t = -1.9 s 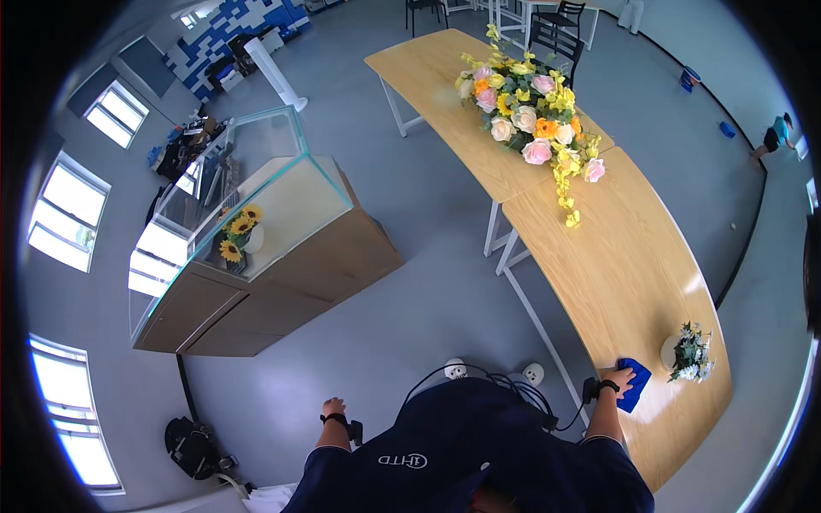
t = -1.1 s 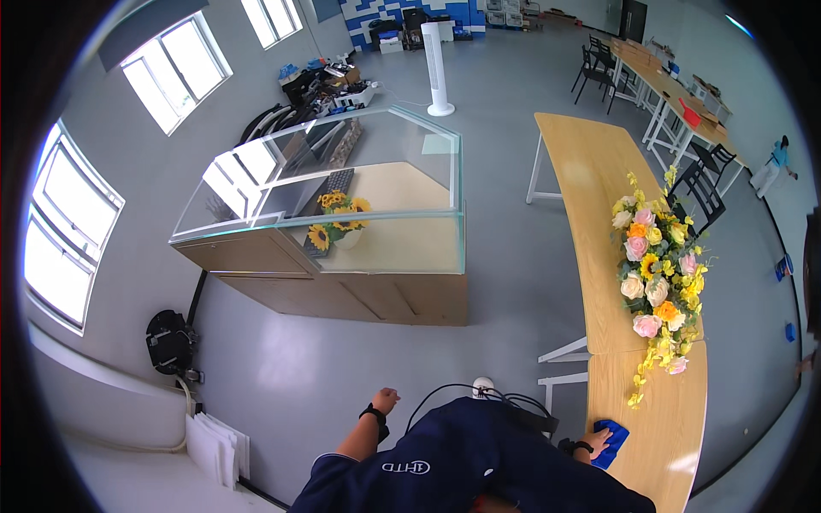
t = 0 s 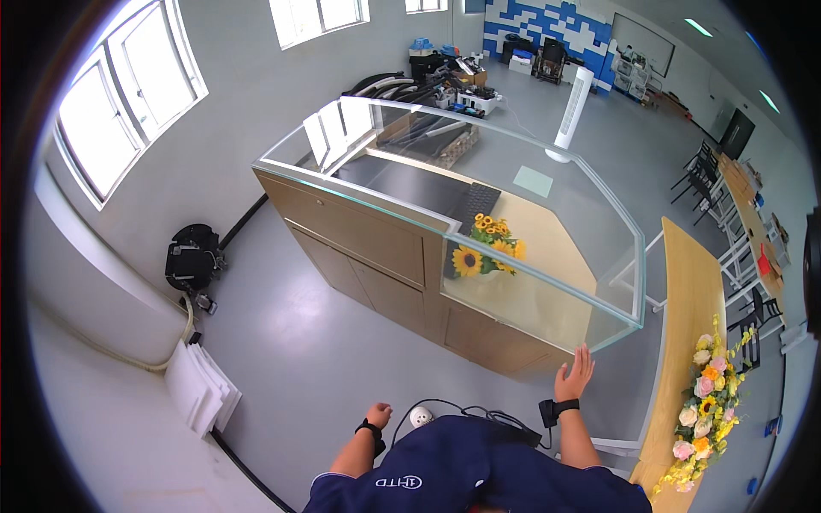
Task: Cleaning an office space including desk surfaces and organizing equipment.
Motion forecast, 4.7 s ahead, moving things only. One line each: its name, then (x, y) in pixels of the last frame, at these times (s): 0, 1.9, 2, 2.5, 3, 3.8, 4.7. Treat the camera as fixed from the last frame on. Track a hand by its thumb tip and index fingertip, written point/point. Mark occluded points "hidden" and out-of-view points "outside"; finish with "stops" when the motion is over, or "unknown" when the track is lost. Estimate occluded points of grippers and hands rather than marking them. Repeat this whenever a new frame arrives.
wooden display case flap door: (346, 231) (346, 231) (346, 231) (340, 231) (342, 232) (330, 229) (331, 246)
left hand: (389, 408)/(389, 407) (318, 234)/(324, 214) (319, 234)/(326, 214) (316, 226)/(325, 210) (316, 226)/(327, 210) (272, 191)/(272, 201) (269, 204)/(267, 211)
right hand: (568, 367)/(580, 348) (324, 231)/(334, 216) (325, 232)/(335, 218) (333, 230)/(337, 218) (334, 234)/(340, 218) (324, 240)/(332, 226) (392, 266)/(400, 273)

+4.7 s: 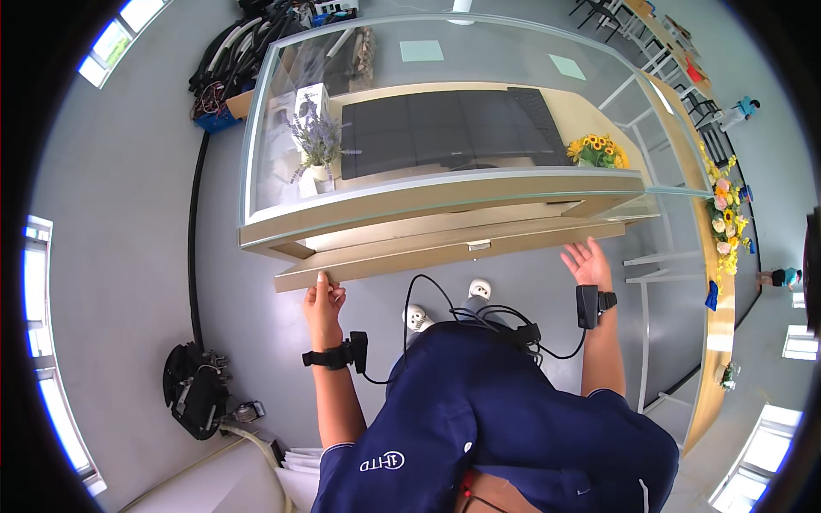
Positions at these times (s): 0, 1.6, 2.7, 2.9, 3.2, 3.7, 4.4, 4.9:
wooden display case flap door: (455, 253) (443, 296) (447, 302) (446, 303) (449, 303) (427, 263) stops
left hand: (320, 273)/(327, 285) (364, 349)/(368, 342) (372, 292)/(378, 289) (371, 291)/(377, 289) (369, 292)/(374, 290) (326, 285)/(334, 286) (359, 174)/(368, 170) (363, 179)/(368, 175)
right hand: (589, 237)/(580, 236) (522, 320)/(518, 314) (529, 318)/(533, 308) (527, 324)/(530, 314) (526, 309)/(529, 298) (536, 191)/(535, 185) (524, 151)/(511, 151) (525, 162)/(516, 156)

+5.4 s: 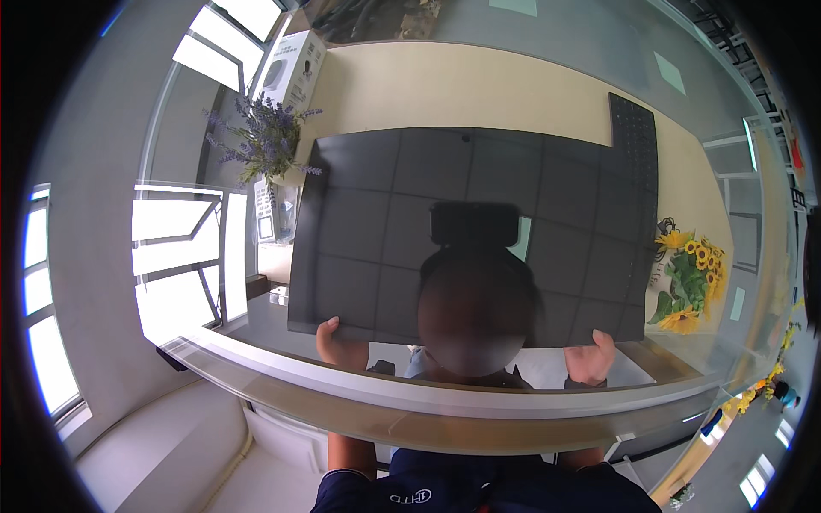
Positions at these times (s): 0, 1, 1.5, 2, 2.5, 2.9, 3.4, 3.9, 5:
black curved monitor: (468, 237) (377, 420) (275, 455) outside hidden hidden hidden hidden hidden
left hand: (329, 320)/(337, 298) (282, 462)/(286, 441) (278, 503)/(271, 499) (229, 508)/(221, 497) (171, 508)/(141, 502) (181, 399)/(149, 383) (190, 341)/(160, 293) (105, 331)/(95, 258) unknown
right hand: (596, 333)/(592, 306) (463, 475)/(459, 458) (348, 485)/(344, 480) outside (711, 497)/(737, 489) (739, 395)/(772, 367) (728, 382)/(752, 349) (751, 380)/(766, 345) unknown

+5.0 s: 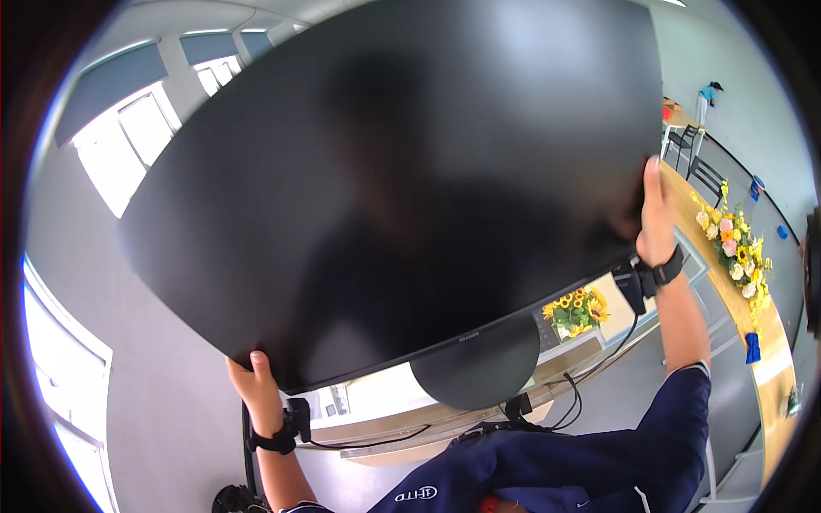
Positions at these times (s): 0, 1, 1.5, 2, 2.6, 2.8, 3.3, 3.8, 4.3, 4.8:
black curved monitor: (404, 186) (412, 154) (405, 154) (406, 160) (399, 167) stops
left hand: (252, 344)/(243, 333) (295, 239)/(284, 233) (296, 237)/(291, 235) (296, 239)/(292, 243) (306, 277)/(303, 271) (303, 302)/(304, 292) (288, 383)/(295, 374) (373, 458)/(377, 461) (364, 410)/(360, 404) (348, 387)/(345, 381)
right hand: (649, 157)/(630, 157) (526, 147)/(524, 160) (512, 146)/(510, 159) (533, 211)/(537, 197) (609, 377)/(598, 374) (572, 416)/(569, 412) (572, 387)/(561, 385) (540, 423)/(535, 426) (589, 413)/(592, 412) (627, 474)/(629, 470)

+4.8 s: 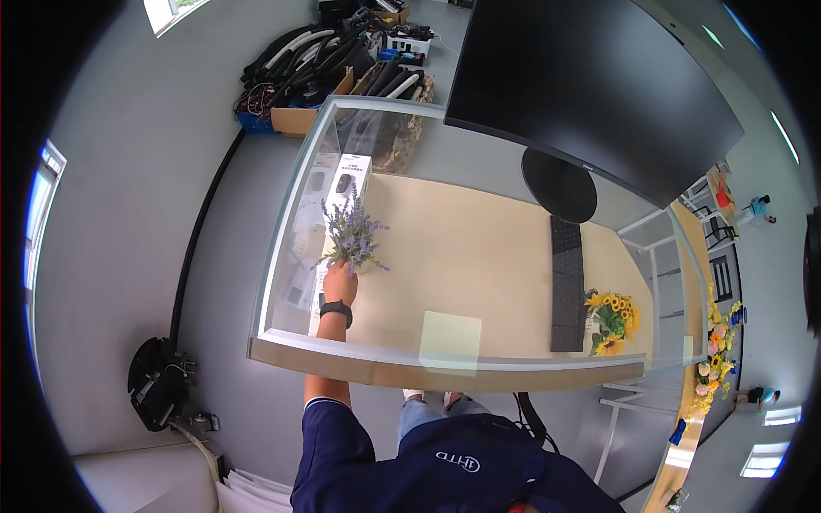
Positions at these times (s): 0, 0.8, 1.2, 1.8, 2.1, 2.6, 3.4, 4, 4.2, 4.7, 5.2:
lavender plant in white pot: (350, 244) (382, 369) (372, 455) (200, 306) (306, 118) (326, 103) (335, 115) stops
left hand: (351, 274)/(350, 264) (388, 386)/(377, 378) (382, 462)/(366, 455) (242, 355)/(194, 333) (307, 164)/(291, 145) (327, 152)/(318, 136) (322, 163)/(315, 140) (359, 346)/(358, 325) (374, 341)/(370, 322) (381, 348)/(372, 324) (384, 349)/(377, 325)
right hand: (555, 470)/(557, 468) (575, 440)/(575, 440) (610, 391)/(611, 389) (607, 357)/(609, 352) (613, 367)/(611, 357) (614, 371)/(614, 361) (614, 370)/(613, 363) (541, 385)/(545, 376) (520, 353)/(523, 346) (549, 327)/(545, 333) (571, 328)/(550, 316)

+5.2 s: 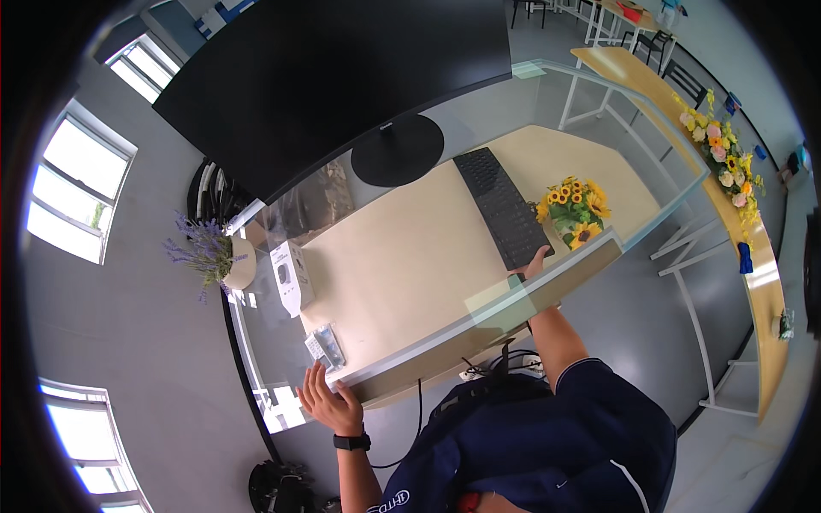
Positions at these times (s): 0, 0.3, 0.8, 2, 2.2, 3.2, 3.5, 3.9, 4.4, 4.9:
black keyboard: (502, 209) (504, 208) (521, 290) (684, 370) (708, 364) (577, 183) (475, 168) (441, 204) stops
left hand: (336, 381)/(324, 367) (336, 380)/(322, 366) (335, 385)/(324, 376) (598, 326)/(592, 327) (643, 306)/(640, 310) (421, 237)/(439, 228) (337, 252)/(352, 241) (329, 277)/(341, 270) (336, 283)/(341, 276) (328, 279)/(332, 283)
right hand: (544, 245)/(521, 247) (541, 240)/(526, 236) (581, 303)/(563, 303) (722, 407)/(699, 399) (728, 430)/(711, 414) (679, 148)/(652, 151) (594, 105)/(568, 113) (551, 138)/(529, 151) (537, 152)/(549, 170) (535, 158)/(543, 169)

